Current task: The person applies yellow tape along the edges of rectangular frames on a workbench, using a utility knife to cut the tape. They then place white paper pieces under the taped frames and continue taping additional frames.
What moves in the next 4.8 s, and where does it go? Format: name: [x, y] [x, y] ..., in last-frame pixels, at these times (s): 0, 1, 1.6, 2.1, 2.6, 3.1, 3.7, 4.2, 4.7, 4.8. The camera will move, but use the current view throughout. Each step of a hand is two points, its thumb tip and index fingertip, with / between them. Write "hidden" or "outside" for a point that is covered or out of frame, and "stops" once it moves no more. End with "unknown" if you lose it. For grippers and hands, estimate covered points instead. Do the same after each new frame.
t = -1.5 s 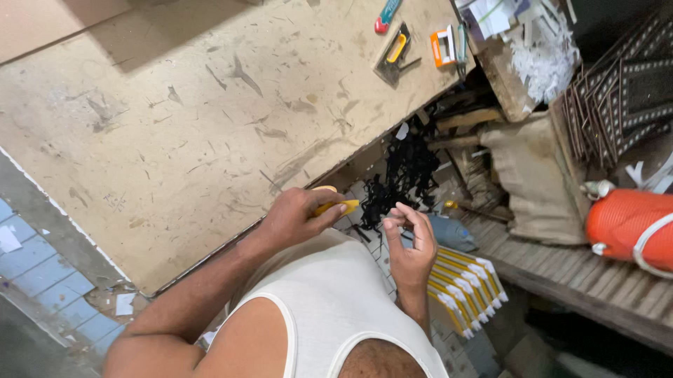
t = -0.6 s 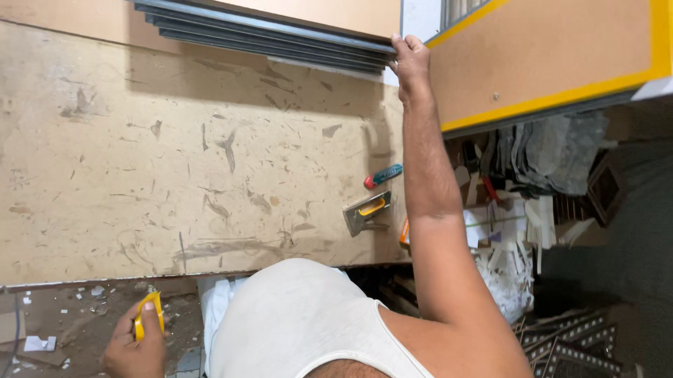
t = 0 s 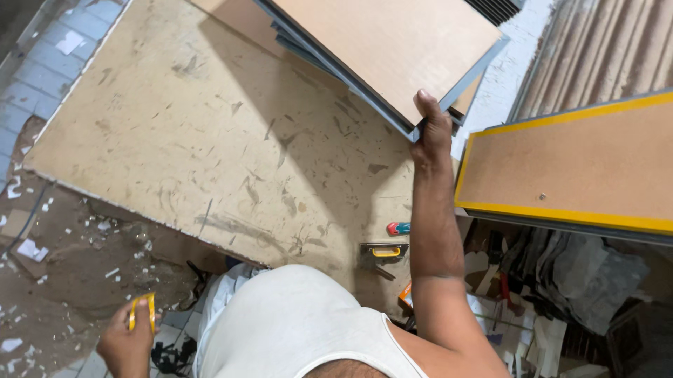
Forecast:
yellow tape roll: [142, 312] [165, 311] [284, 303] [278, 299] [275, 292] [274, 290] [275, 287] [274, 285] [283, 269] [281, 270]
grey-edged rectangular frame: [384, 42] [210, 186] [223, 213] stops
teal and red utility knife: [401, 228] [401, 228] [401, 228] [401, 228] [401, 228] [401, 228] [401, 228] [401, 228] [413, 217] [409, 200]
left hand: [144, 299]/[144, 298] [168, 304]/[169, 297] [294, 294]/[293, 288] [287, 289]/[279, 283] [282, 280]/[280, 281] [280, 277]/[280, 277] [280, 274]/[280, 274] [281, 271]/[280, 272] [284, 260]/[281, 265] [284, 258]/[279, 263]
right hand: [425, 95]/[421, 92] [287, 248]/[292, 249] [297, 284]/[301, 281] [337, 200]/[340, 197] [330, 195]/[333, 190] [329, 194]/[332, 191] [324, 197]/[326, 185] [345, 204]/[356, 171] [410, 202]/[426, 186] [407, 192]/[414, 184]

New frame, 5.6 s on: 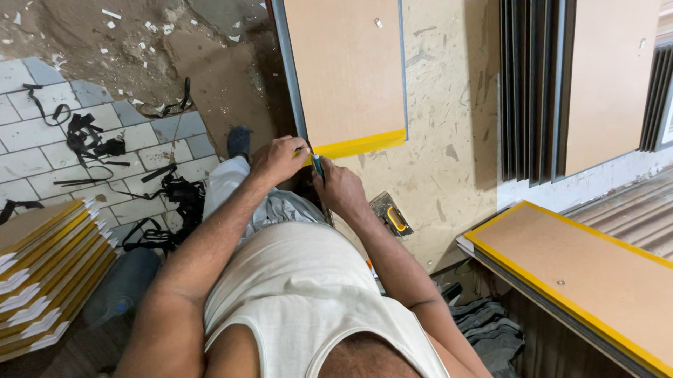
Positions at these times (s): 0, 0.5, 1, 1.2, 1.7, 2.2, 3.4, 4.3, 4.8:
yellow tape roll: [300, 155] [285, 142] [317, 119] [312, 120] [304, 121] [301, 126] outside [288, 60] outside
teal and red utility knife: [319, 168] [361, 111] [376, 72] stops
left hand: [310, 147]/[308, 147] [298, 139]/[294, 129] [339, 152]/[344, 118] [331, 149]/[337, 126] [312, 156]/[327, 136] [308, 153]/[323, 137] outside [282, 72]/[320, 62] outside
right hand: [315, 173]/[323, 163] [354, 120]/[367, 105] [349, 148]/[334, 135] [361, 144]/[348, 131] [342, 155]/[337, 138] [440, 123]/[451, 108] [342, 174]/[348, 181] [299, 84]/[309, 85] [327, 203]/[323, 205]

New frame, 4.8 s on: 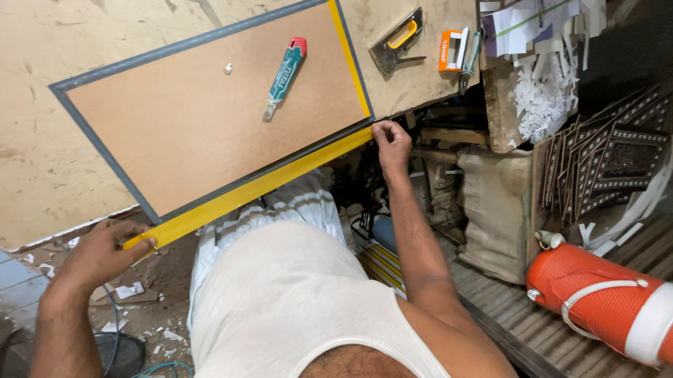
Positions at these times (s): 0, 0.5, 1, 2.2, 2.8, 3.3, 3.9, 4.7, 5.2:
yellow tape roll: [131, 242] [131, 236] [140, 229] [142, 227] [146, 223] [153, 216] [166, 210] [126, 219] [125, 191]
teal and red utility knife: [285, 77] [285, 77] [285, 77] [285, 77] [285, 77] [245, 101] [196, 231] [204, 107] [204, 107]
left hand: [158, 240]/[152, 230] [161, 224]/[163, 220] [166, 213]/[165, 213] [167, 210]/[163, 209] [167, 211]/[165, 209] [170, 211]/[165, 205] [171, 205]/[170, 197] [155, 215]/[117, 195] [184, 208]/[153, 184]
right hand: [373, 119]/[374, 122] [369, 107]/[370, 108] [369, 106]/[371, 105] [242, 167]/[247, 148] [359, 124]/[390, 84] [252, 104]/[236, 88] [181, 230]/[188, 215] [191, 191]/[163, 181] [211, 191]/[185, 187]

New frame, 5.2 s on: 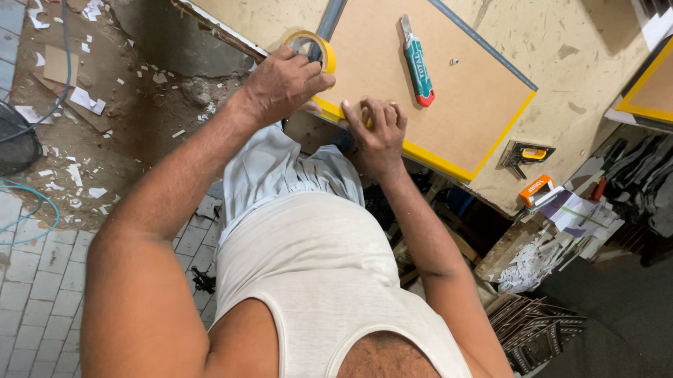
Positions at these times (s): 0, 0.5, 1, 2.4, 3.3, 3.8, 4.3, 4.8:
yellow tape roll: [310, 56] [304, 62] [305, 62] [289, 75] [318, 144] [296, 110] stops
left hand: [324, 111]/[340, 74] [313, 105]/[324, 86] [317, 92]/[330, 84] [317, 101]/[312, 64] [334, 140]/[318, 121] [309, 103]/[303, 103] [310, 99]/[305, 102] [311, 96]/[307, 99]
right hand: [346, 120]/[342, 99] [461, 167]/[468, 155] [404, 143]/[404, 128] [492, 179]/[495, 173] [402, 29]/[407, 35] outside outside [328, 18]/outside

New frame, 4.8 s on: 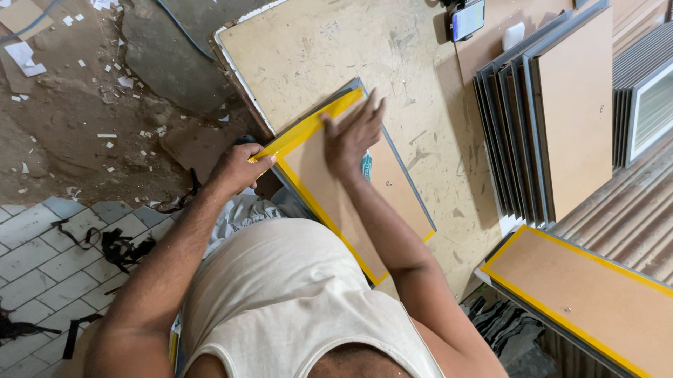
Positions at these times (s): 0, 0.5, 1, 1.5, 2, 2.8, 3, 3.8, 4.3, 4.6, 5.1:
yellow tape roll: [256, 159] [258, 159] [255, 160] [256, 159] [244, 152] [254, 147] [253, 145] [357, 189] [349, 127] [350, 116] [351, 117]
teal and red utility knife: [366, 167] [364, 167] [292, 182] [301, 189] [321, 190] [352, 191] stops
left hand: [276, 156]/[270, 158] [274, 157]/[262, 165] [273, 156]/[266, 157] [270, 158]/[262, 157] [271, 159]/[254, 145] [282, 151]/[263, 137] [282, 150]/[262, 134] [363, 198]/[365, 181] [355, 148]/[350, 129] [350, 126]/[348, 111] [348, 125]/[348, 113]
right hand: [317, 110]/[379, 80] [347, 171]/[379, 162] [293, 194]/[300, 182] [302, 198]/[311, 187] [303, 166]/[295, 147] [346, 92]/[342, 86] [302, 130]/[312, 110] [370, 192]/[376, 191] [421, 243]/[420, 247] [423, 226]/[423, 230] [417, 225]/[420, 231]

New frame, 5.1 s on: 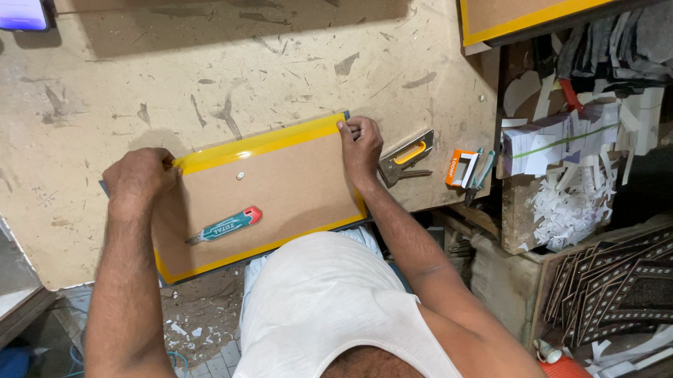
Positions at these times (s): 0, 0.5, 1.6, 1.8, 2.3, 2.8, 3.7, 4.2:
yellow tape roll: [171, 165] [178, 162] [118, 183] [116, 182] [111, 181] [113, 179] [107, 181] [33, 183]
teal and red utility knife: [227, 225] [227, 225] [227, 225] [227, 225] [227, 225] [215, 223] [133, 210] [195, 212]
left hand: [177, 175]/[168, 164] [180, 170]/[175, 160] [122, 192]/[127, 173] [122, 190]/[127, 172] [119, 189]/[123, 177] [124, 186]/[123, 171] [122, 187]/[119, 171] [49, 177]/[30, 160]
right hand: [341, 123]/[352, 120] [264, 178]/[292, 129] [296, 144]/[336, 107] [296, 145]/[335, 107] [128, 221]/[163, 165] [222, 232]/[225, 214] [133, 214]/[154, 208] [188, 214]/[192, 191]

